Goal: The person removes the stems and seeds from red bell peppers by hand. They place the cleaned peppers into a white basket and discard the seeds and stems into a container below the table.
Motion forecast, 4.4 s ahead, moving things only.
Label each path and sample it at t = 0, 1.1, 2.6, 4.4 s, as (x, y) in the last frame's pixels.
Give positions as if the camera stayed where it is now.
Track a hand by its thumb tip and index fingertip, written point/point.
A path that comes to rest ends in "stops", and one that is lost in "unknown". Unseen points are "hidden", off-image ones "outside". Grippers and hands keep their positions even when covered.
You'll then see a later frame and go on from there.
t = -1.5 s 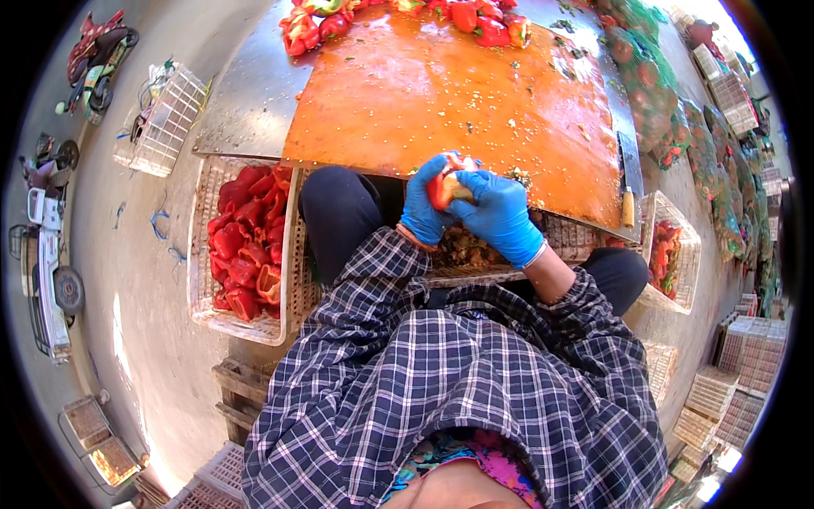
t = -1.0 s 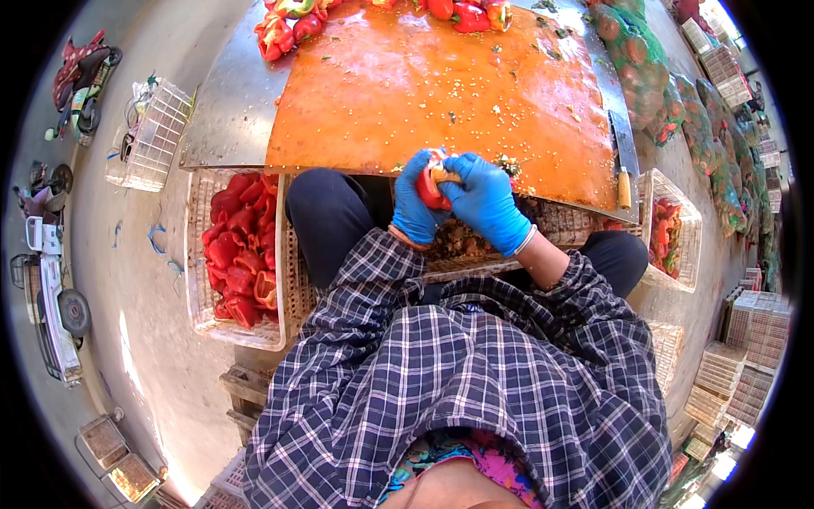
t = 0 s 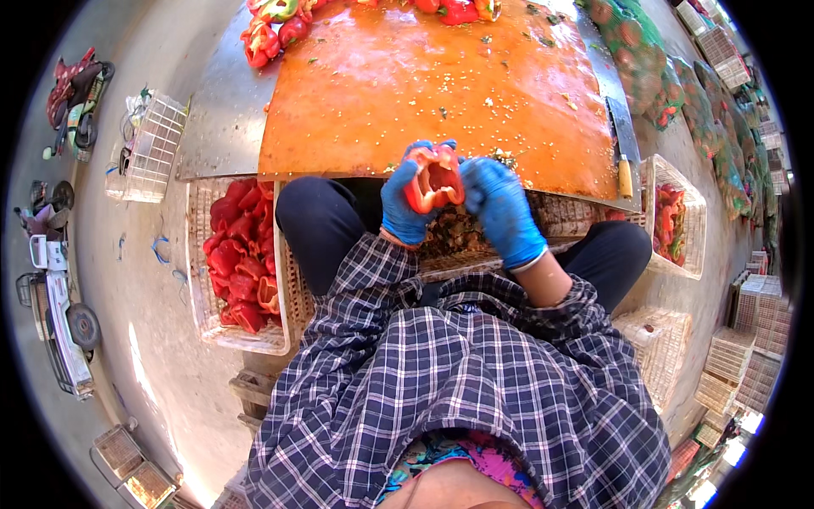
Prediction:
orange-red bell pepper half: (427, 4) outside (422, 162) (210, 197)
left hand: (413, 166)/(433, 146) (238, 214)/(226, 205) (414, 144)/(422, 126) (219, 173)/(207, 175)
right hand: (472, 166)/(464, 174) (428, 4)/outside (442, 162)/(431, 150) (649, 185)/(634, 172)

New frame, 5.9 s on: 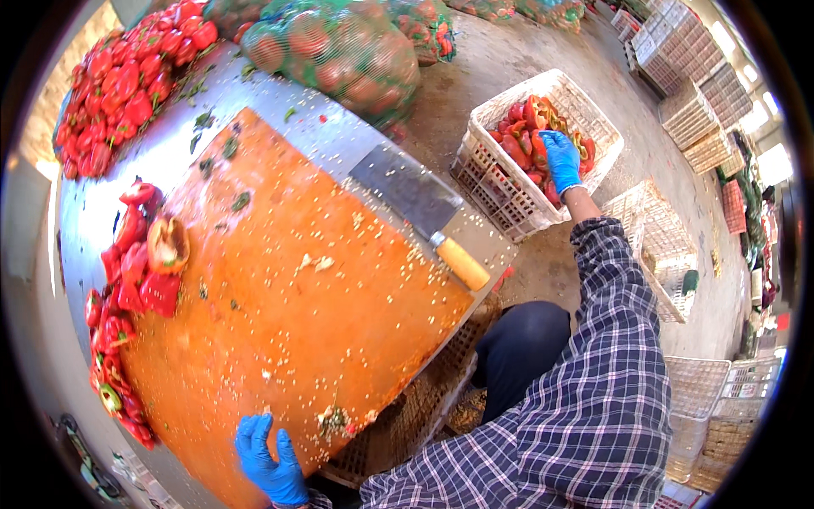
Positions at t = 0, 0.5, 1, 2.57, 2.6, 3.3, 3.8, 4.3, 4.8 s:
large red bell pepper: hidden (511, 112) (522, 121) (537, 109) (538, 108) (553, 156) (447, 298) (423, 371) (413, 383)
left hand: (277, 436)/(262, 420) (301, 392)/(263, 380) (297, 395)/(257, 383) (288, 393)/(251, 381) (289, 393)/(251, 381) (299, 363)/(280, 351) (453, 317)/(406, 247) (405, 367)/(356, 302) (390, 361)/(388, 338)
right hand: (539, 133)/(537, 129) (503, 112)/(518, 104) (541, 120)/(533, 107) (558, 106)/(548, 100) (558, 107)/(549, 100) (582, 166)/(550, 135) (492, 288)/(436, 255) (435, 333)/(394, 312) (423, 354)/(392, 337)

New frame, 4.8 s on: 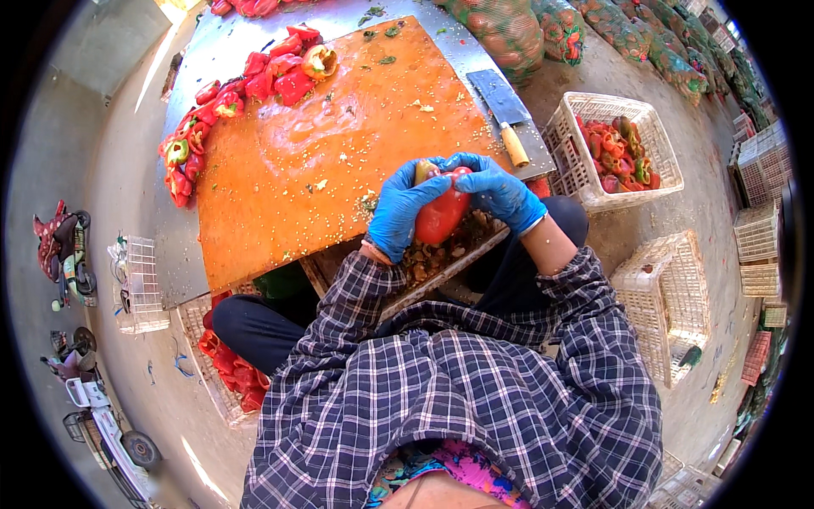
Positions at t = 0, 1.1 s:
large red bell pepper: (440, 206) (426, 181)
left hand: (437, 171)/(442, 164) (370, 141)/(388, 142)
right hand: (459, 182)/(443, 169) (433, 191)/(449, 148)

